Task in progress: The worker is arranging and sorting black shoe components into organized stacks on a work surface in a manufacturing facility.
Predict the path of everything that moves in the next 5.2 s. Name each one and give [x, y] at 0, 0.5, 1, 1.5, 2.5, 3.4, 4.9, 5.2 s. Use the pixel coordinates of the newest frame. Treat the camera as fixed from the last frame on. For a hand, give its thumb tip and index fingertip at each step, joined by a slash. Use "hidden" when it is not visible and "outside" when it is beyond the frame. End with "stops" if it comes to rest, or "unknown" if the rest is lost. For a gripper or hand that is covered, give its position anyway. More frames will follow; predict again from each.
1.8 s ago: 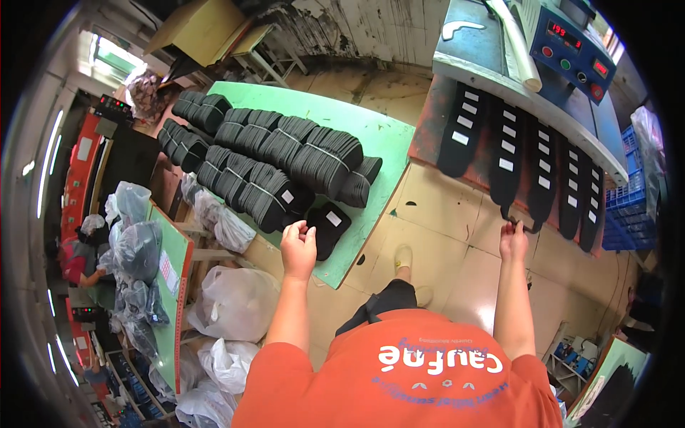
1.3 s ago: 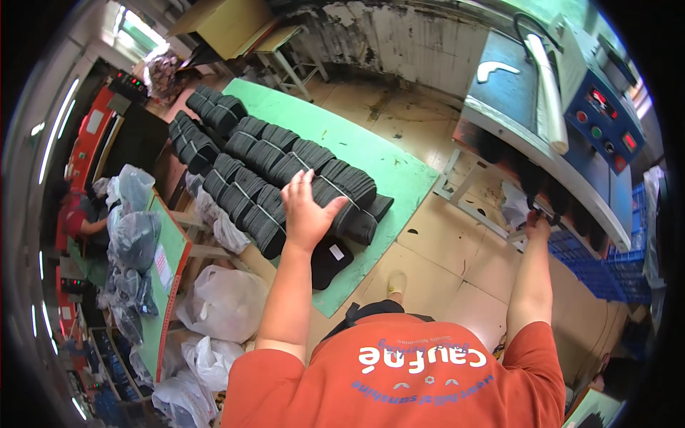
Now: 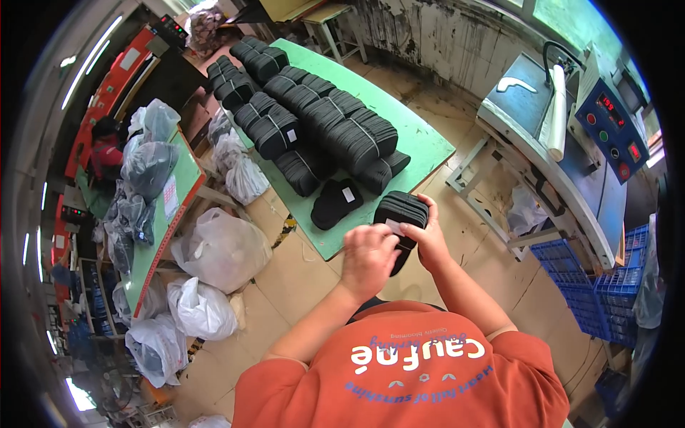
stack of black shoe pieces: [400, 223] [375, 226] [339, 195] [324, 192] stops
banded bundle of black shoe pieces: [304, 169] [304, 169] [301, 166] [287, 183] [243, 145] [352, 142] [291, 157] [291, 157]
left hand: [392, 254]/[388, 239] [300, 219]/[303, 218] [314, 194]/[297, 166] [287, 202]/[281, 181] [244, 138]/[259, 147] [314, 213]/[324, 208] [271, 253]/[275, 247] [316, 264]/[331, 251]
right hand: [401, 228]/[417, 194] [394, 211]/[395, 197] [346, 182]/[373, 183] [311, 186]/[307, 160] [275, 170]/[231, 152] [390, 138]/[375, 128] [316, 125]/[325, 126] [543, 211]/[533, 206]

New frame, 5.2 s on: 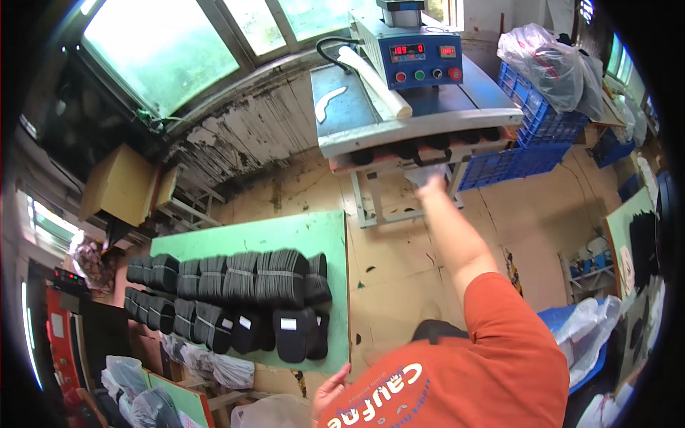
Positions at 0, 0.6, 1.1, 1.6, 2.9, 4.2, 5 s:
red sliding heat press tray: [423, 148] [430, 172] [449, 207] [446, 216] stops
bunch of labeled black shoe pieces: hidden [443, 176] [448, 226] [475, 282] [449, 248] [421, 248] [426, 244]
left hand: [344, 382]/[344, 364] [429, 249]/[429, 232] [445, 175]/[439, 171] [481, 271]/[486, 259] [375, 209]/[371, 210] [390, 215]/[406, 211] [383, 229]/[400, 216]
right hand: [445, 168]/[435, 173] [472, 206]/[456, 213] [477, 252]/[468, 253] [495, 288]/[497, 284] [466, 248]/[451, 235] [440, 274]/[442, 224] [434, 265]/[445, 212]

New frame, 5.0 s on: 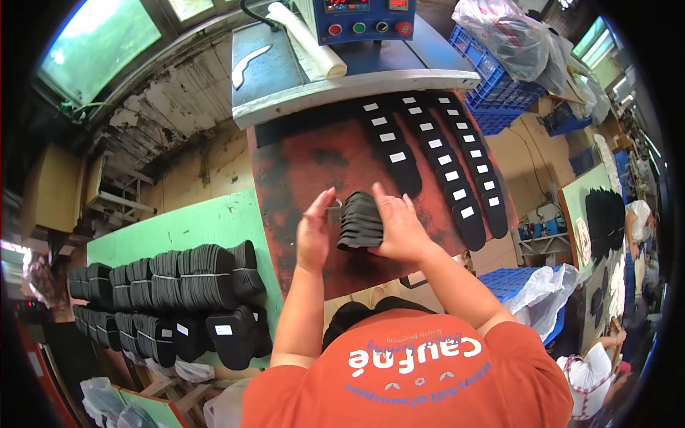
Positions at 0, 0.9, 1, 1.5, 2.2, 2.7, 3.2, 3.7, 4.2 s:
bunch of labeled black shoe pieces: [361, 221] [448, 268] [474, 278] [537, 307] hidden hidden hidden hidden hidden
bunch of labeled black shoe pieces: [393, 148] [393, 148] [393, 148] [393, 148] [400, 190] [452, 204] [478, 200] [450, 194] [453, 201]
left hand: [308, 214]/[327, 194] [464, 308]/[478, 297] [470, 302]/[478, 296] [460, 249]/[462, 245] [379, 159]/[381, 165] [435, 183]/[439, 184] [457, 146]/[455, 146] [421, 160]/[417, 153] [434, 159]/[443, 169]
right hand: [372, 248]/[380, 188] [490, 300]/[501, 258] [515, 313]/[528, 276] [544, 297]/[549, 297] [411, 209]/[422, 185] [458, 240]/[465, 227] [488, 232]/[497, 209] [467, 228]/[468, 186] [468, 230]/[470, 183]

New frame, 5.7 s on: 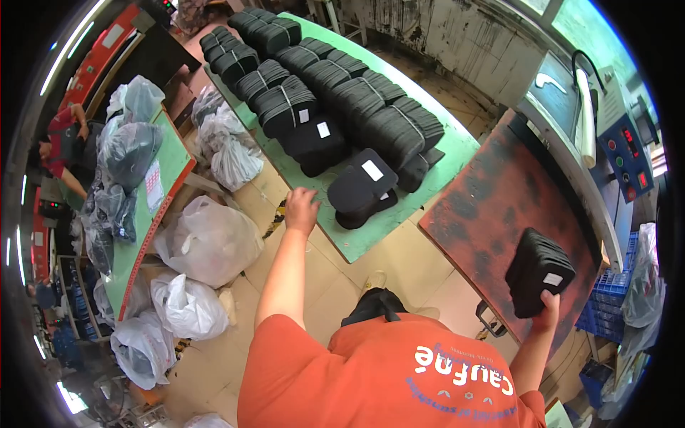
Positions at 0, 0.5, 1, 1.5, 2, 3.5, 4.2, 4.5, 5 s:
stack of black shoe pieces: [362, 184] [362, 184] [362, 184] [362, 184] [362, 184] [443, 192] [542, 231] [563, 285] [572, 328]
bunch of labeled black shoe pieces: [538, 272] [428, 241] [494, 346] [482, 417] outside hidden hidden hidden hidden
left hand: [314, 200]/[311, 197] [348, 205]/[350, 204] [494, 293]/[498, 299] [471, 386]/[477, 387] [451, 374]/[460, 372] [411, 167]/[418, 163] [532, 230]/[542, 197] [556, 274]/[568, 259] [579, 244]/[576, 243]
right hand: [544, 297]/[543, 268] [455, 271]/[428, 225] [498, 367]/[517, 317] [468, 421]/[499, 411] outside [469, 192]/[461, 171] [550, 238]/[556, 227] [568, 300]/[571, 276] [573, 337]/[572, 318]

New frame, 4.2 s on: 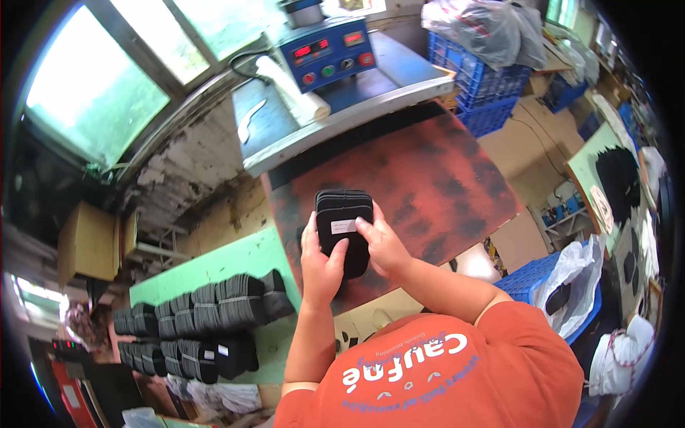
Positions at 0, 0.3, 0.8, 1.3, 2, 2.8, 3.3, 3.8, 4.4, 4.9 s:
stack of black shoe pieces: [345, 230] [417, 201] [485, 166] [476, 158] [480, 165] [492, 171] [497, 181] [502, 193] [485, 188] [447, 166]
black shoe piece with white label: hidden hidden [416, 134] [423, 117] stops
black shoe piece with white label: hidden hidden hidden [446, 140] [432, 125] stops
black shoe piece with white label: hidden hidden hidden hidden [441, 148] [442, 135] stops
black shoe piece with white label: hidden hidden hidden hidden hidden [460, 172] [463, 159] stops
black shoe piece with white label: hidden hidden hidden hidden hidden hidden hidden hidden [485, 190] [400, 137]
left hand: [340, 241]/[315, 216] [406, 204]/[396, 184] [407, 130]/[406, 133] [428, 136]/[423, 135] [424, 148]/[416, 142] [438, 168]/[432, 165] [452, 180]/[447, 173] [473, 192]/[467, 183] [466, 192]/[460, 188] [389, 145]/[381, 148]
right hand: [355, 220]/[354, 199] [436, 196]/[419, 177] [498, 161]/[479, 157] [485, 149]/[474, 148] [490, 155]/[478, 155] [500, 161]/[490, 159] [505, 169]/[495, 168] [512, 180]/[501, 178] [497, 174]/[487, 171] [455, 150]/[443, 151]

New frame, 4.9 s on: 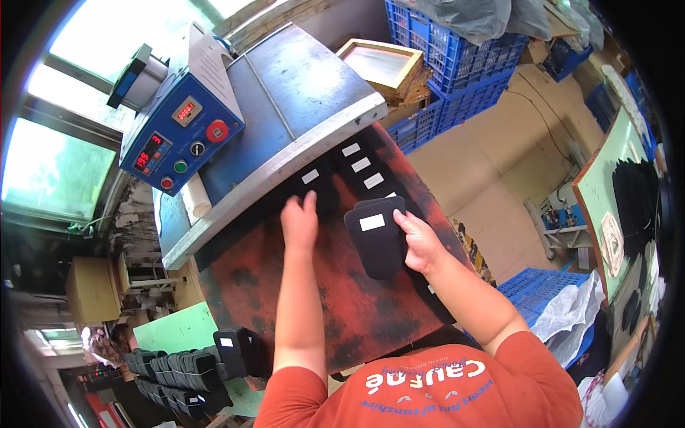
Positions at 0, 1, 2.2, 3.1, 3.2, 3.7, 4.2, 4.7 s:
small stack of black shoe pieces: [240, 353] [240, 353] [240, 353] [240, 353] [240, 353] [245, 342] [267, 359] [385, 332]
black shoe piece with white label: [318, 190] [306, 184] stops
left hand: [307, 200]/[301, 201] [321, 225]/[306, 221] [328, 238]/[328, 239] [339, 254]/[331, 251] [326, 262]/[316, 258] [241, 344]/[223, 344] [255, 362]/[244, 345] [364, 336]/[354, 331]
right hand: [392, 211]/[376, 210] [389, 212]/[376, 210] [389, 219]/[380, 213] [371, 260]/[373, 237] [367, 269]/[369, 244] [314, 350]/[307, 340] [285, 369]/[269, 340] [403, 340]/[379, 311]

